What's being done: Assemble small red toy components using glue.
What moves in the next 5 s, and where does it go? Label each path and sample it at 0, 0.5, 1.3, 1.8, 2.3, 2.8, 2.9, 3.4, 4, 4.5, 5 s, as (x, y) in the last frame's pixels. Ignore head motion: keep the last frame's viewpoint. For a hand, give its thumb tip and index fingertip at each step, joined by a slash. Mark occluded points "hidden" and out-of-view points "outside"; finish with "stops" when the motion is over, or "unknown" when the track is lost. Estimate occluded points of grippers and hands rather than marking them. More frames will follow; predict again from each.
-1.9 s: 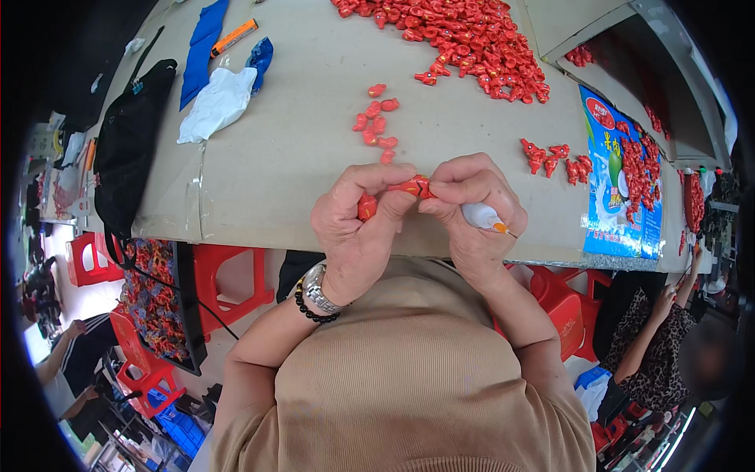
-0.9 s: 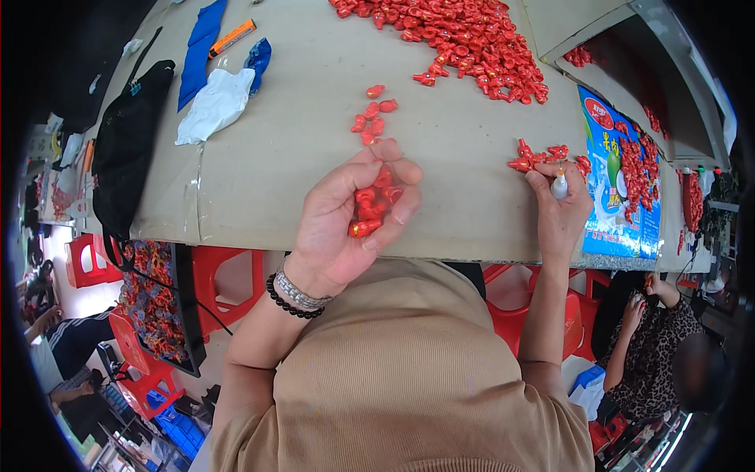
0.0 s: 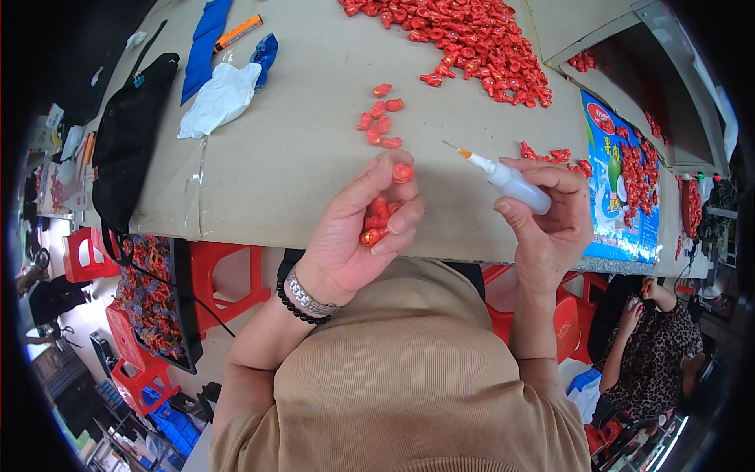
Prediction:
white glue bottle with orange needle tip: (514, 184) (489, 195) (492, 194) (489, 194) (478, 201) (481, 196) (482, 196) (480, 195) (482, 193) (477, 194) (483, 192)
right hand: (493, 197)/(523, 167) (484, 208)/(504, 194) (486, 207)/(505, 195) (484, 209)/(505, 196) (475, 213)/(494, 201) (479, 208)/(498, 196) (480, 209)/(499, 196) (474, 208)/(493, 194) (473, 208)/(496, 193) (471, 209)/(492, 195) (474, 207)/(498, 192)

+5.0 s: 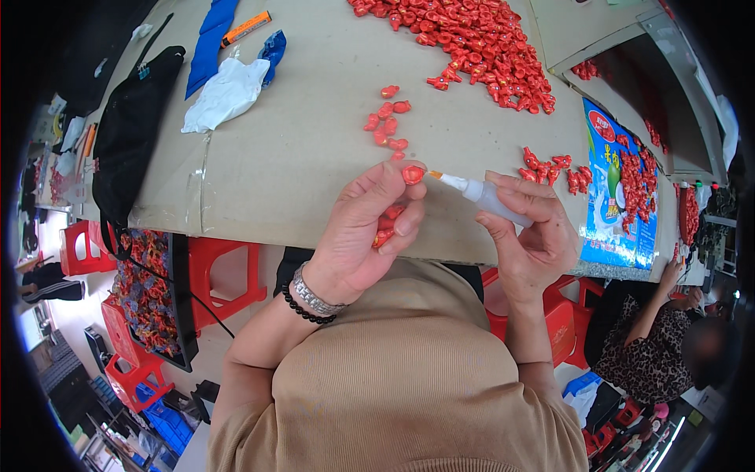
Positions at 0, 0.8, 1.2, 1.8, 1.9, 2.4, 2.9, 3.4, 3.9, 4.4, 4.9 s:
white glue bottle with orange needle tip: (488, 196) (487, 198) (522, 167) (420, 140) (418, 141) (423, 160) (493, 168) (476, 185) (469, 194) (474, 203) (481, 221)
handful of small red toy parts: (386, 227) (382, 226) (378, 228) (352, 243) (354, 241) (357, 240) (372, 235) (377, 239) (374, 241) (371, 230) (368, 219)
small red toy part with round opening: (413, 175) (407, 173) (401, 174) (374, 194) (376, 192) (380, 187) (399, 186) (408, 196) (406, 203) (409, 202) (411, 200)
small red rounded toy part: (399, 144) (399, 144) (399, 144) hidden hidden hidden (439, 179) (420, 193) (414, 199) (421, 203) (429, 201)
left hand: (388, 166)/(416, 168) (382, 163)/(410, 171) (376, 163)/(405, 174) (347, 181)/(379, 192) (348, 180)/(381, 191) (351, 175)/(384, 187) (376, 172)/(387, 194) (390, 182)/(393, 202) (392, 187)/(395, 206) (408, 195)/(406, 208) (412, 212)/(406, 189)
right hand: (479, 210)/(503, 196) (479, 212)/(501, 198) (498, 181)/(519, 148) (411, 145)/(413, 132) (412, 147)/(414, 136) (420, 156)/(417, 148) (438, 184)/(443, 170) (423, 197)/(428, 184) (412, 205)/(425, 192) (414, 212)/(428, 194) (425, 212)/(439, 196)

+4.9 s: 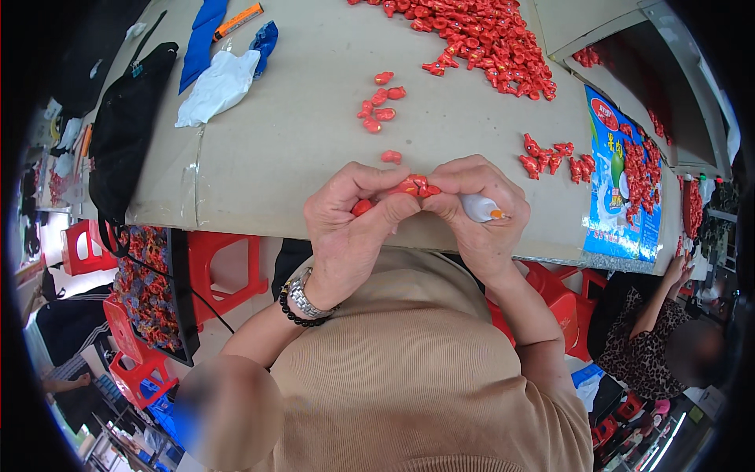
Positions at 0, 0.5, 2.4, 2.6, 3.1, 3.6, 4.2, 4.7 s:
white glue bottle with orange needle tip: (480, 209) (479, 213) (513, 149) (502, 150) (506, 170) (483, 176) (466, 177) (466, 177)
handful of small red toy parts: (362, 208) (369, 214) (365, 218) (361, 216) (363, 219) (372, 221) stops
left hand: (408, 200)/(402, 177) (416, 206)/(409, 185) (363, 139)/(413, 131) (362, 139)/(412, 129) (366, 155)/(390, 162) (362, 152)/(395, 172) (367, 157)/(399, 172) (367, 156)/(398, 171)
right hand: (422, 200)/(436, 183) (423, 207)/(434, 192) (499, 164)/(510, 121) (487, 165)/(501, 128) (515, 181)/(530, 154) (484, 192)/(506, 170) (460, 186)/(477, 168) (461, 186)/(477, 168)

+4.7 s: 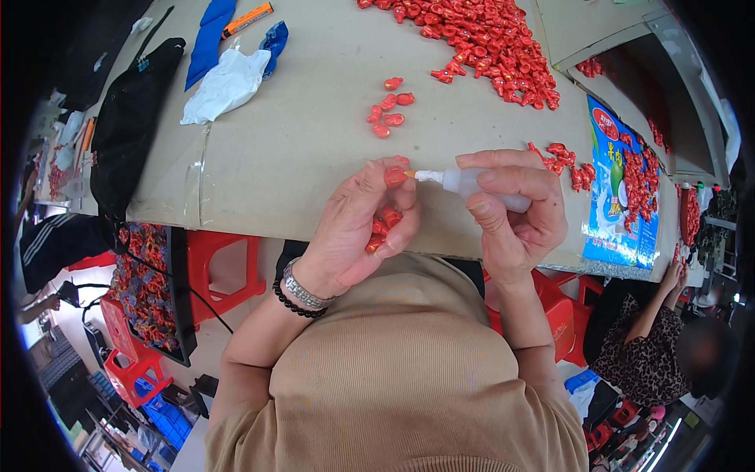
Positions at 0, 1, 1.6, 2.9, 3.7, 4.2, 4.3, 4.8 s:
white glue bottle with orange needle tip: (474, 184) (475, 185) (488, 182) (487, 188) (481, 175) (482, 175) (479, 176) (486, 173)
handful of small red toy parts: (381, 229) (380, 230) (378, 226) hidden (367, 237) stops
left hand: (376, 160)/(406, 176) (374, 161)/(405, 174) (373, 160)/(403, 177) (390, 174)/(388, 162) (377, 168)/(391, 160) (384, 173)/(397, 164) stops
right hand: (469, 193)/(485, 176) (472, 193)/(488, 179) (486, 192)/(507, 176) (484, 202)/(505, 187) (500, 172)/(506, 162) (503, 175)/(507, 163) (493, 174)/(504, 163) (500, 173)/(511, 161)

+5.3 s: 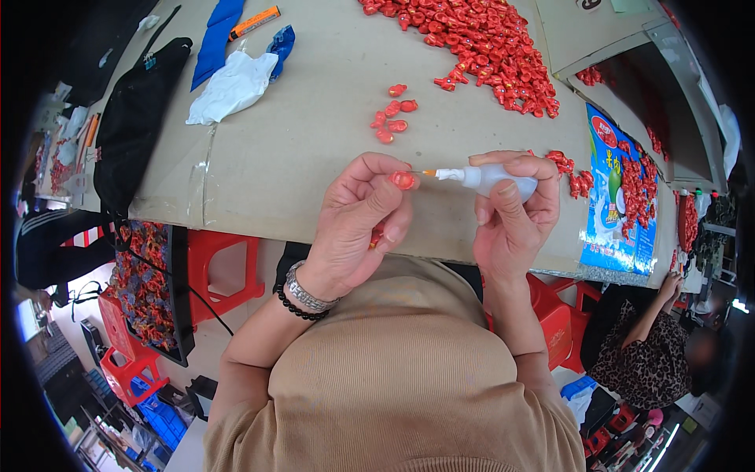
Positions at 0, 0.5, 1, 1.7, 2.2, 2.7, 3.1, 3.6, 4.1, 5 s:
white glue bottle with orange needle tip: (488, 178) (488, 180) (482, 189) (478, 188) (507, 162) (463, 157) (438, 163) (483, 184) (473, 204) (492, 217)
handful of small red toy parts: (376, 237) (373, 237) (370, 239) (370, 238) (367, 235) (319, 199) (323, 203) hidden hidden hidden
small red toy part with round opening: (402, 181) (399, 181) (394, 178) (395, 178) (390, 175) (324, 143) (331, 143) (401, 175) (412, 189) hidden
small red rounded toy part: (405, 167) (405, 167) (405, 167) (405, 167) (405, 167) (405, 167) (414, 161) (428, 177) (422, 191) hidden
left hand: (392, 178)/(403, 172) (388, 179)/(400, 173) (386, 177)/(394, 168) (387, 180)/(395, 170) (378, 175)/(387, 169) (297, 143)/(329, 144) (305, 142)/(335, 142) (390, 175)/(399, 168) (406, 190)/(408, 186) (437, 211)/(419, 211)
right hand: (502, 179)/(513, 168) (503, 182)/(513, 171) (500, 190)/(506, 177) (495, 188)/(503, 177) (503, 168)/(517, 142) (426, 169)/(434, 144) (422, 170)/(428, 153) (443, 178)/(442, 164) (444, 191)/(443, 185) (440, 210)/(463, 209)

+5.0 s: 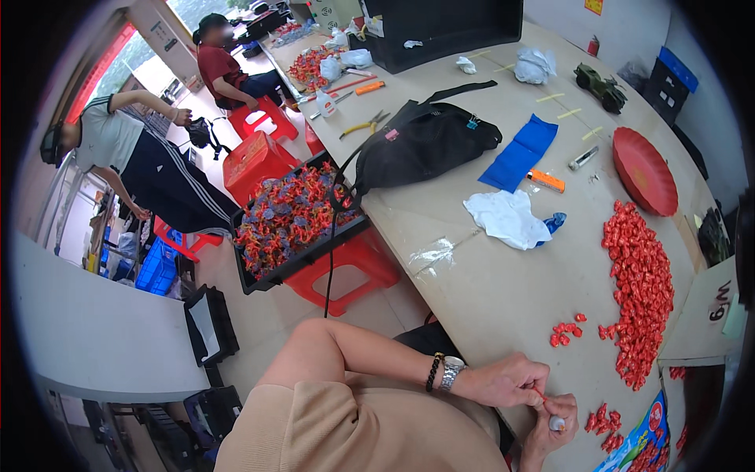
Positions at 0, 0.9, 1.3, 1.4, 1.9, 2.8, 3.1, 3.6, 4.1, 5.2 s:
white glue bottle with orange needle tip: (557, 424) (554, 422) (554, 421) (554, 420) (554, 419) (554, 420) (553, 424) (574, 413) (577, 421) (568, 411)
left hand: (539, 399)/(531, 391) (539, 399)/(526, 392) (539, 399)/(528, 395) (538, 400)/(528, 395) (538, 399)/(531, 393) (538, 397)/(528, 392) (538, 401)/(531, 397) (551, 383)/(550, 383) (551, 397)/(547, 391) (553, 366)/(542, 378)
right hand: (535, 399)/(548, 408) (542, 401)/(546, 403) (536, 400)/(546, 404) (536, 400)/(546, 404) (533, 398)/(545, 405) (535, 397)/(547, 404) (537, 400)/(546, 407) (557, 390)/(571, 389) (555, 399)/(565, 403) (552, 388)/(561, 385)

